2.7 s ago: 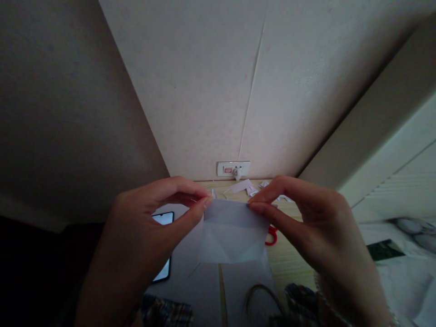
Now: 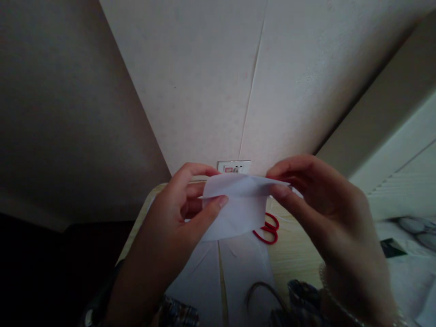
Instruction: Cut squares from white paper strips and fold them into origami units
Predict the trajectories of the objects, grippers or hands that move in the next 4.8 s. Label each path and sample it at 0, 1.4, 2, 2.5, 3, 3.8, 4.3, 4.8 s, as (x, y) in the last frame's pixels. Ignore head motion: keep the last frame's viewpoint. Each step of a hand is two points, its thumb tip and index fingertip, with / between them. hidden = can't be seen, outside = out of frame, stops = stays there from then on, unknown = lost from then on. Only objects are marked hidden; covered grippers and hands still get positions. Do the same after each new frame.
creased white paper square: (237, 204) (222, 202) (220, 209) (219, 178) (237, 196) (229, 219) (232, 227) (236, 233)
left hand: (233, 199)/(220, 183) (218, 177)/(198, 151) (225, 198)/(180, 136) (215, 197)/(175, 126) (211, 185)/(222, 210) (236, 211)/(230, 214) (234, 208)/(237, 216) (236, 210)/(234, 219)
right hand: (264, 183)/(271, 180) (261, 208)/(235, 205) (257, 214)/(236, 218) (252, 192)/(253, 201) (252, 190)/(260, 197) (250, 201)/(252, 177) (245, 207)/(252, 186) (245, 204)/(250, 186)

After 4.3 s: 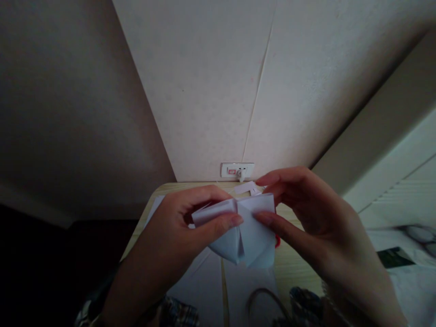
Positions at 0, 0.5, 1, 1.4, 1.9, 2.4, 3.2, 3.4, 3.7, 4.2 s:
creased white paper square: (240, 229) (244, 234) (244, 236) (246, 237) (249, 244) (242, 232) (234, 212) (237, 218) (234, 212) (238, 222)
left hand: (242, 211)/(245, 218) (243, 212)/(242, 221) (239, 210)/(244, 222) (238, 207)/(242, 227) (241, 206)/(248, 230) (228, 196)/(231, 218) (221, 192)/(219, 211) (227, 201)/(224, 217) (223, 200)/(219, 217) (230, 219)/(227, 230)
right hand: (253, 210)/(260, 190) (252, 207)/(258, 190) (250, 212)/(259, 192) (250, 210)/(255, 195) (252, 200)/(271, 224) (247, 199)/(265, 221) (251, 198)/(260, 228) (251, 202)/(261, 230) (252, 200)/(259, 221) (250, 199)/(254, 213)

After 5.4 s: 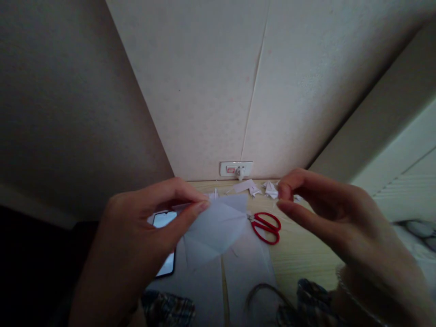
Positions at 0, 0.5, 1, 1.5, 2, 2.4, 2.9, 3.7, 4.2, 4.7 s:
creased white paper square: (213, 227) (226, 228) (228, 229) (231, 229) (230, 217) (231, 236) (221, 230) (237, 195) (223, 202) (225, 200)
left hand: (204, 203)/(211, 216) (223, 208)/(232, 221) (219, 207)/(227, 213) (186, 191)/(187, 188) (217, 203)/(224, 210) (227, 208)/(235, 218) (208, 202)/(208, 207) (224, 195)/(216, 170) (224, 194)/(213, 163) (222, 193)/(223, 174)
right hand: (272, 198)/(284, 210) (246, 204)/(255, 216) (240, 208)/(248, 220) (254, 198)/(262, 211) (245, 201)/(252, 210) (236, 208)/(244, 219) (260, 203)/(267, 206) (226, 217)/(233, 163) (220, 217)/(222, 175) (249, 191)/(234, 179)

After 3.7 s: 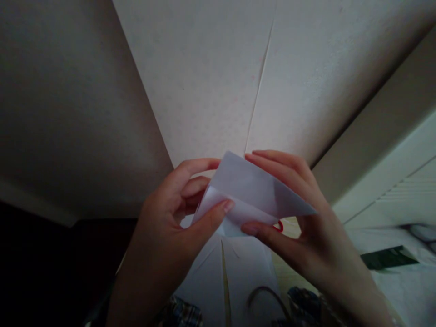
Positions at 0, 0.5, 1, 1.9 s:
creased white paper square: (249, 195) (234, 202) (236, 200) (257, 198)
left hand: (236, 194)/(227, 169) (235, 194)/(223, 162) (233, 193)/(235, 172) (239, 207)/(232, 199)
right hand: (237, 217)/(246, 162) (231, 217)/(233, 174) (261, 191)/(246, 178) (277, 181)/(268, 165)

